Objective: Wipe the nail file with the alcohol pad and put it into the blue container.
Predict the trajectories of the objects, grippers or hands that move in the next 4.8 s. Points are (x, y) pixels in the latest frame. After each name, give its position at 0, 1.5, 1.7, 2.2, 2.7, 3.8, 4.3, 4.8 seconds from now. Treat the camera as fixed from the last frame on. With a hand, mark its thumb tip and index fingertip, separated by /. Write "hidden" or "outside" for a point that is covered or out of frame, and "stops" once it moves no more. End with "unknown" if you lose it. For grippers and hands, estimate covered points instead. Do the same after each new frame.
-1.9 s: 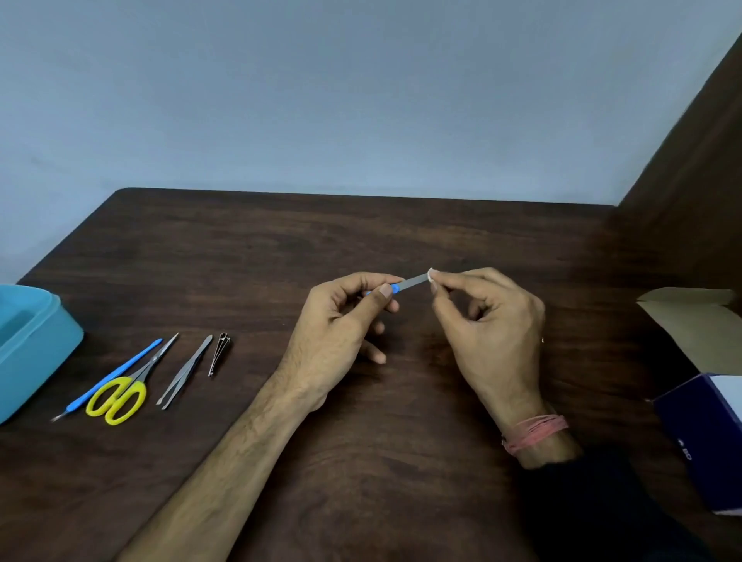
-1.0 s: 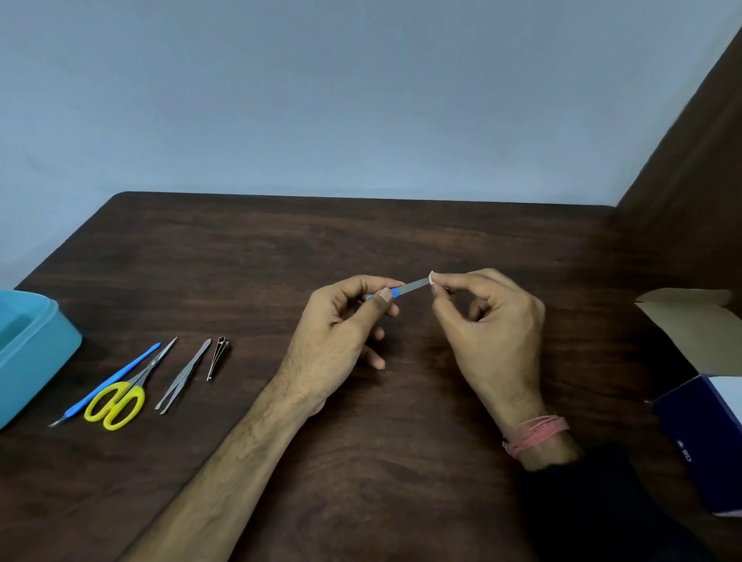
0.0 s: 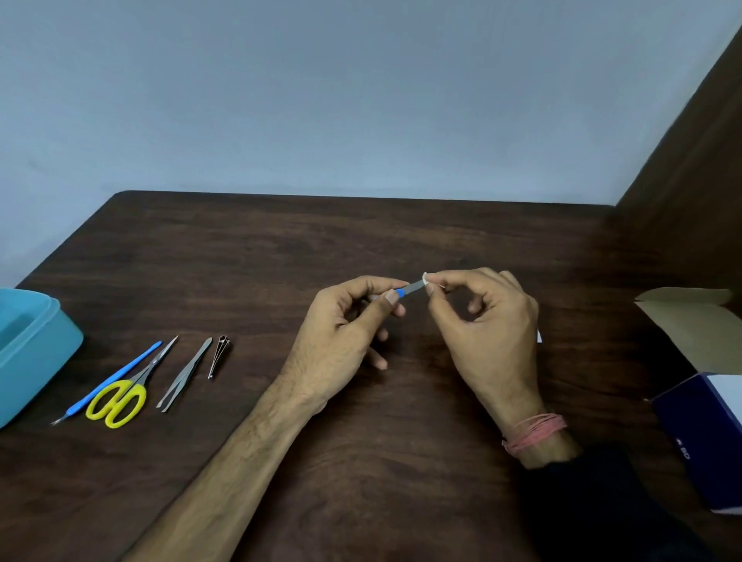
white alcohol pad: (425, 279) (413, 286) (410, 285) (401, 287) hidden (433, 277) (438, 276) (431, 278)
right hand: (435, 290)/(430, 281) (425, 299)/(421, 290) (422, 300)/(420, 291) (423, 298)/(412, 287) (423, 301)/(407, 292) (446, 287)/(441, 274) stops

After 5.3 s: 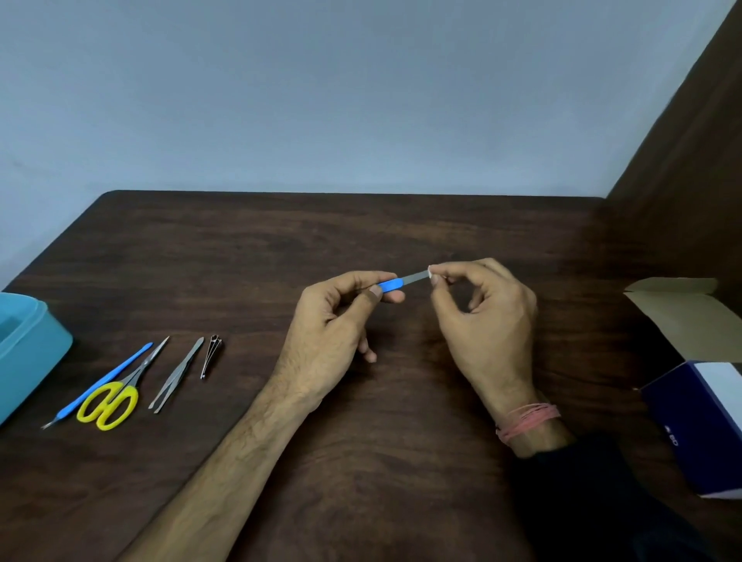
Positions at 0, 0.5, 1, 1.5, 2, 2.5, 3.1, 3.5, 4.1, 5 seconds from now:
nail file with blue handle: (405, 280) (403, 281) (403, 281) (404, 281) (402, 280) (398, 286) (404, 283) (397, 295) (413, 284) (419, 284)
white alcohol pad: (430, 272) (408, 279) (412, 277) (436, 268) (418, 274) (400, 285) (402, 286) (397, 292) (423, 273) (441, 259)
left hand: (369, 289)/(390, 279) (369, 290)/(390, 279) (370, 289)/(389, 279) (370, 292)/(389, 279) (372, 291)/(391, 280) (374, 294)/(393, 282) (386, 300)/(399, 279) (382, 295)/(402, 285) (400, 315)/(400, 293) (394, 303)/(398, 293)
right hand: (440, 281)/(435, 271) (426, 287)/(420, 277) (430, 284)/(426, 276) (444, 277)/(441, 269) (432, 282)/(429, 275) (419, 292)/(413, 287) (420, 293)/(416, 289) (411, 294)/(408, 291) (430, 275)/(433, 274) (448, 270)/(443, 257)

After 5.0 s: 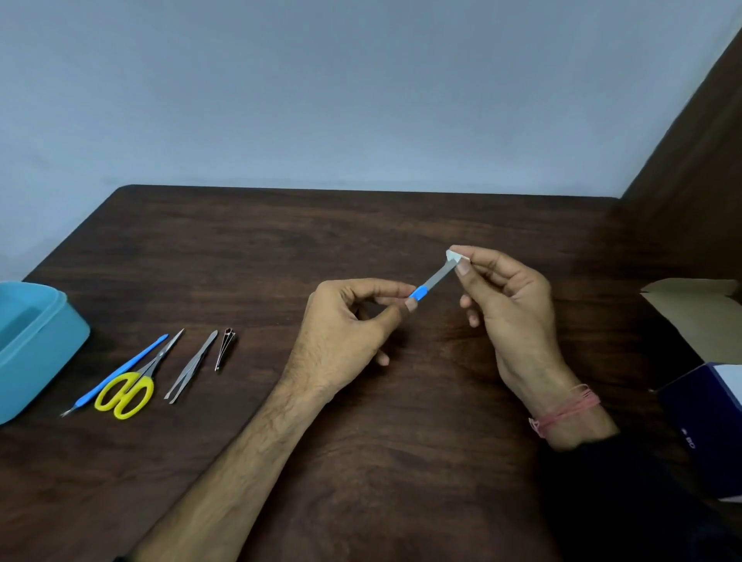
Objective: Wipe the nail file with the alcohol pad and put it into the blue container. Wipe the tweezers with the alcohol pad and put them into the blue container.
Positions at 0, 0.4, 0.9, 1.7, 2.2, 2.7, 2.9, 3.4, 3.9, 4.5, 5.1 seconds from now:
nail file with blue handle: (432, 282) (425, 280) (428, 276) outside outside hidden hidden hidden hidden hidden hidden
white alcohol pad: (454, 257) (448, 254) (453, 256) (71, 309) (32, 353) (79, 363) (112, 354) (290, 347) (303, 342) (305, 340) (408, 281)
metal tweezers: (191, 366) (191, 366) (191, 366) (191, 366) (191, 366) (191, 366) (191, 366) (191, 366) (200, 352) (229, 346) (384, 275)
left hand: (408, 300)/(411, 290) (401, 297)/(403, 294) (404, 290)/(404, 286) outside outside outside outside (191, 374)/(164, 362) (216, 345)/(194, 345) (211, 364)/(208, 355) (403, 288)/(400, 279)
right hand: (461, 268)/(457, 255) (461, 260)/(452, 256) (462, 263)/(459, 260) (78, 308)/(78, 315) (42, 354)/(28, 358) (84, 359)/(80, 365) (116, 353)/(115, 354) (288, 352)/(291, 345) (301, 350)/(303, 345) (306, 350)/(308, 343) (412, 297)/(408, 285)

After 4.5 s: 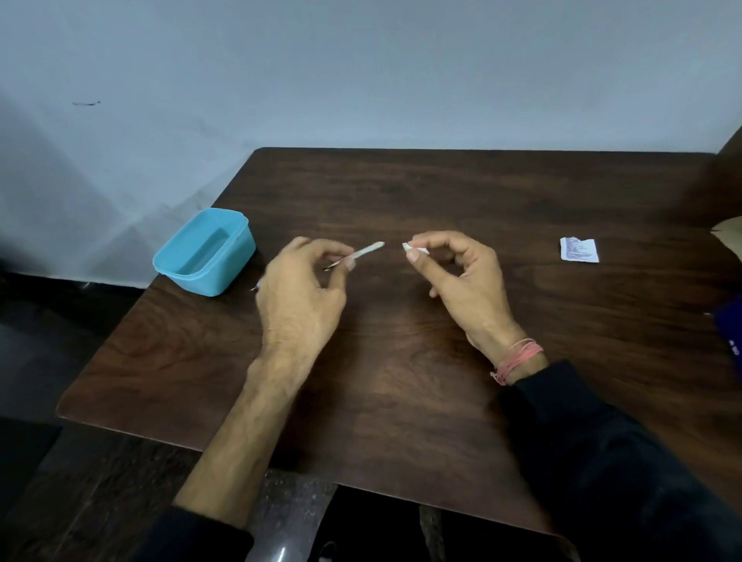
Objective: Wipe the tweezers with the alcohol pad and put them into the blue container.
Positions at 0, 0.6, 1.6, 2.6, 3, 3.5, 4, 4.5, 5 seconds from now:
white alcohol pad: (413, 248) (491, 213) (488, 215) (488, 217) (496, 214) (498, 213) (489, 216) stops
metal tweezers: (355, 255) (471, 211) (490, 200) (497, 201) (501, 206) (501, 211) (494, 209) stops
left hand: (349, 260)/(348, 253) (488, 216)/(485, 212) (477, 222)/(486, 216) (484, 230)/(491, 218) (485, 233)/(494, 223) (485, 235)/(495, 226) (485, 235)/(492, 212) (483, 232)/(490, 223) (483, 233)/(493, 227)
right hand: (413, 255)/(415, 251) (493, 226)/(491, 217) (496, 224)/(497, 217) (497, 219)/(502, 216) (502, 216)/(507, 215) (507, 213)/(512, 213) (496, 216)/(505, 215) stops

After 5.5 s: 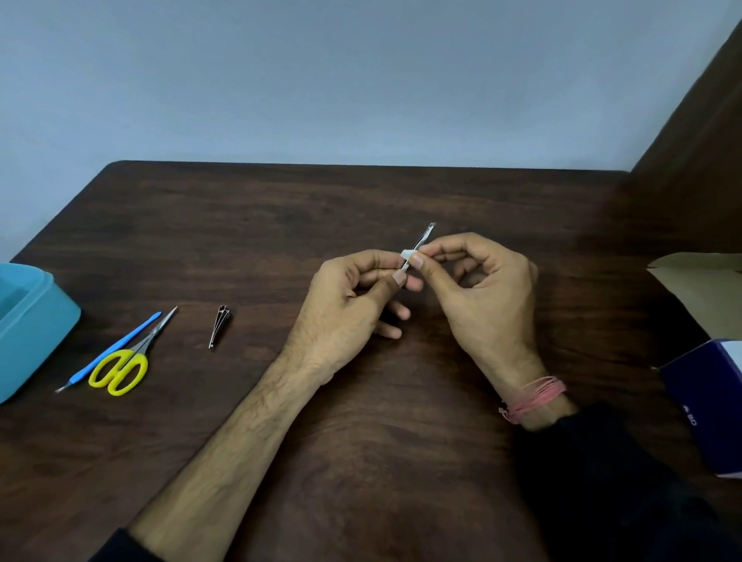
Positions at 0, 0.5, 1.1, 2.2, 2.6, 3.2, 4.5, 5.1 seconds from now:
white alcohol pad: (408, 254) (409, 256) (403, 259) (424, 245) (419, 248) (424, 245) (439, 230) (444, 237)
right hand: (418, 258)/(426, 256) (419, 260)/(425, 259) (419, 262)/(426, 260) (431, 250)/(441, 258) (431, 255)/(440, 263) (434, 248)/(444, 257) (447, 241)/(449, 235) (443, 249)/(447, 229)

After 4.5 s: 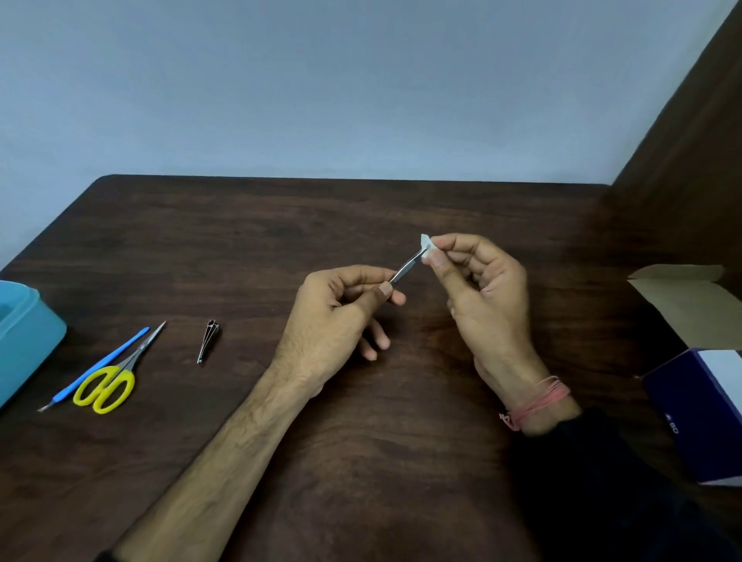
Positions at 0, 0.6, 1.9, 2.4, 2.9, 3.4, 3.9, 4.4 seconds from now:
white alcohol pad: (425, 243) (431, 250) (424, 260) (421, 262) (424, 259) (442, 243) (423, 252) (420, 250)
right hand: (434, 254)/(436, 248) (430, 262)/(433, 242) (424, 268)/(429, 268) (422, 267)/(426, 270) (426, 268)/(428, 271) (440, 255)/(438, 253) (425, 263)/(427, 254) (429, 260)/(422, 252)

